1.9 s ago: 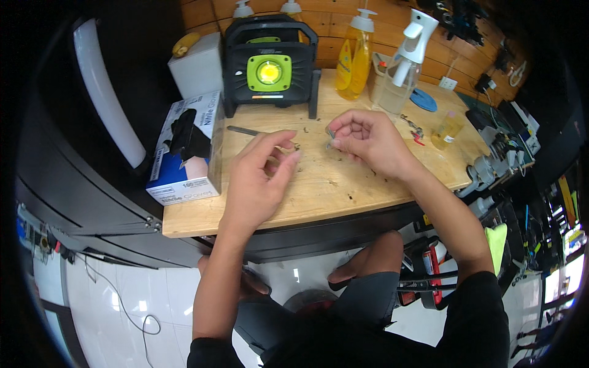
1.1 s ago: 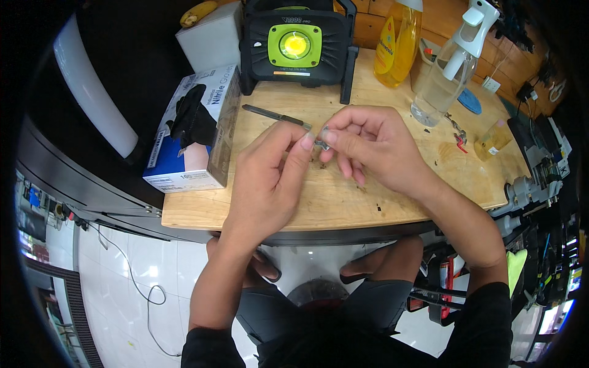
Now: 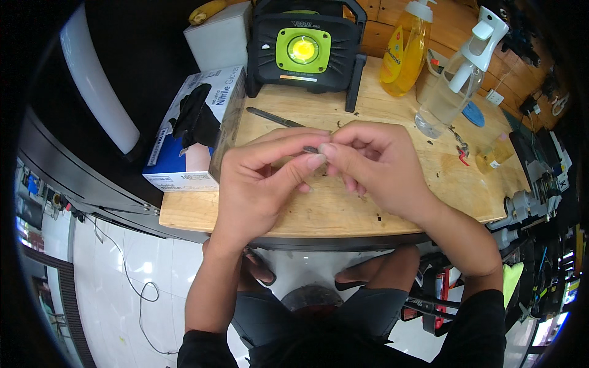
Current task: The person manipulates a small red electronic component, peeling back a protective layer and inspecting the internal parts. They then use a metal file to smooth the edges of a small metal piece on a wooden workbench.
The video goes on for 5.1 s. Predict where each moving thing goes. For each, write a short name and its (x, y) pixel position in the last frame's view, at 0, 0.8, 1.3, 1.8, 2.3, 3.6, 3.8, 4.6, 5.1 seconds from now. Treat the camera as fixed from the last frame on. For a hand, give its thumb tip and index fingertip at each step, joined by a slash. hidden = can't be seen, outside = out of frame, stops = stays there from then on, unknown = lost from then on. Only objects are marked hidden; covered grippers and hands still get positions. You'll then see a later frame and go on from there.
small gray metal emblem piece: (313, 150) (321, 161) (328, 158) hidden hidden (323, 166) (323, 162) (321, 151) (322, 157)
left hand: (319, 162)/(322, 133) (323, 167)/(311, 107) (323, 169)/(327, 141) (316, 160)/(330, 148) (323, 164)/(327, 144) (316, 158)/(328, 149) (314, 158)/(326, 149) (308, 156)/(315, 147) (310, 158)/(318, 146)
right hand: (325, 152)/(322, 155) (332, 162)/(325, 153) (336, 163)/(339, 151) (328, 176)/(341, 168) (331, 171)/(339, 162) (334, 170)/(332, 159) (335, 165)/(332, 155) (342, 154)/(336, 146) (329, 166)/(320, 146)

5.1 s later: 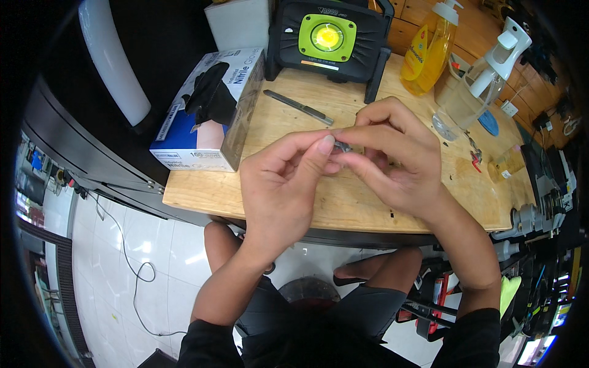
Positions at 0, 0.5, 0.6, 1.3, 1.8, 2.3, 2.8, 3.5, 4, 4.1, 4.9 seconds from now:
small gray metal emblem piece: (341, 146) (342, 137) (343, 135) (352, 142) (351, 147) (346, 152) (353, 145) (357, 140) (352, 140) (351, 141) (343, 142)
left hand: (330, 145)/(338, 134) (327, 143)/(334, 132) (327, 142)/(335, 132) (336, 137)/(342, 133) (332, 152)/(336, 136) (326, 154)/(327, 145) (334, 151)/(337, 142) (324, 141)/(323, 130) (318, 143)/(305, 141) (333, 140)/(324, 136) (332, 139)/(327, 140)
right hand: (347, 156)/(341, 134) (367, 137)/(367, 135) (384, 114)/(373, 119) (357, 126)/(358, 148) (351, 135)/(355, 152) (344, 143)/(350, 158) (351, 130)/(362, 154) (358, 125)/(365, 148) (353, 129)/(360, 147) (354, 130)/(358, 147) (349, 132)/(343, 143)

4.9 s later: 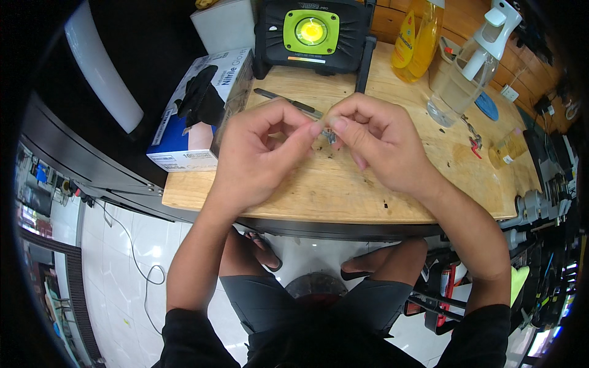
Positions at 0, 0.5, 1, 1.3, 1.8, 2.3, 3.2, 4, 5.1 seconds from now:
small gray metal emblem piece: (328, 133) (325, 122) (329, 120) (320, 111) (321, 117) (325, 113) (315, 109) (324, 135) (299, 135)
left hand: (316, 132)/(312, 133) (309, 124)/(306, 124) (318, 131)/(314, 128) (307, 124)/(302, 125) (319, 127)/(321, 142) (315, 129)/(303, 130) (307, 121)/(301, 125) (318, 126)/(319, 118) (291, 140)/(290, 136)
right hand: (333, 123)/(329, 135) (335, 128)/(325, 130) (339, 118)/(332, 118) (335, 129)/(321, 110) (326, 129)/(323, 123) (331, 126)/(331, 132) (355, 97)/(353, 106) (331, 132)/(328, 137) (366, 100)/(366, 100)

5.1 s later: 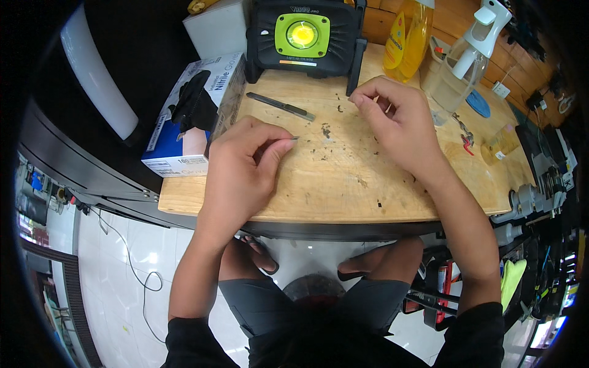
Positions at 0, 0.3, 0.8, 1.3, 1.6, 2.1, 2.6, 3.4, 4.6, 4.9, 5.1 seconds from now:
small gray metal emblem piece: (293, 138) (290, 149) (304, 150) (292, 151) (268, 143) (254, 135) (264, 137) (269, 142) (276, 143) (274, 141) (272, 140)
snap-off utility knife: (281, 106) (281, 106) (312, 92) (349, 107) (329, 133) (315, 125) (309, 134) stops
left hand: (285, 143)/(284, 139) (280, 146)/(283, 138) (293, 155)/(288, 150) (286, 161)/(287, 149) (283, 152)/(281, 144) (249, 137)/(260, 121) (271, 145)/(269, 135) (274, 149)/(272, 140) (282, 153)/(277, 142) (278, 149)/(276, 141) (276, 150)/(273, 138)
right hand: (358, 102)/(358, 102) (317, 116)/(315, 109) (336, 93)/(328, 82) (372, 124)/(360, 116) (362, 151)/(355, 141) (352, 160)/(348, 154) (343, 166)/(344, 162) stops

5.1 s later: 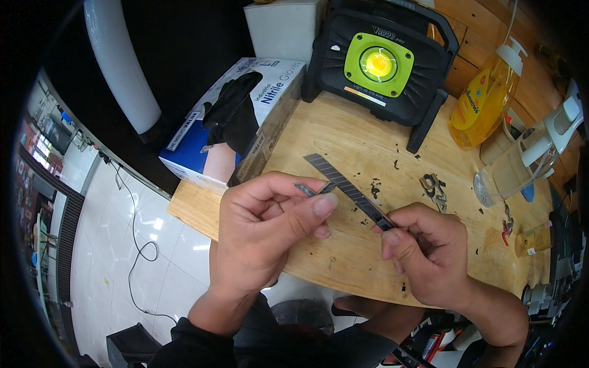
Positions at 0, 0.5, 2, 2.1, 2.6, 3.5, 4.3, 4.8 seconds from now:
small gray metal emblem piece: (315, 190) (324, 202) (321, 186) (321, 186) (327, 195) (324, 198) (312, 185) (314, 189)
left hand: (317, 204)/(317, 188) (333, 217)/(330, 198) (303, 189)/(318, 180) (303, 190)/(318, 180) (315, 201)/(325, 190) (319, 205)/(323, 199) (302, 190)/(313, 183) (303, 193)/(314, 187)

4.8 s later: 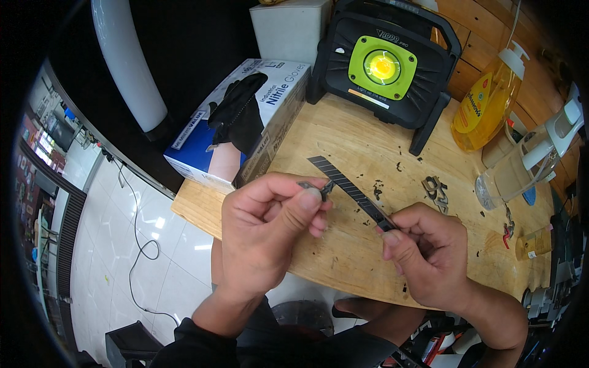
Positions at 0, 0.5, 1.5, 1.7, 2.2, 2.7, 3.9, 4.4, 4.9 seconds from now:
small gray metal emblem piece: (318, 189) (330, 198) (323, 186) (320, 183) (330, 190) (334, 196) (350, 204) (331, 195) (319, 181)
snap-off utility knife: (360, 198) (357, 200) (357, 201) (357, 200) (358, 201) (379, 236) (357, 207) stops
left hand: (307, 193)/(318, 187) (325, 207)/(327, 197) (310, 189)/(315, 191) (308, 194)/(316, 189) (323, 193)/(325, 201) (330, 204)/(328, 201) (343, 217)/(339, 210) (326, 197)/(327, 208) (308, 188)/(316, 190)
right hand: (383, 235)/(387, 239) (384, 238)/(385, 240) (381, 237)/(384, 240) (382, 237)/(386, 240) (381, 238)/(386, 240) (375, 247)/(382, 237) (380, 240)/(385, 241) stops

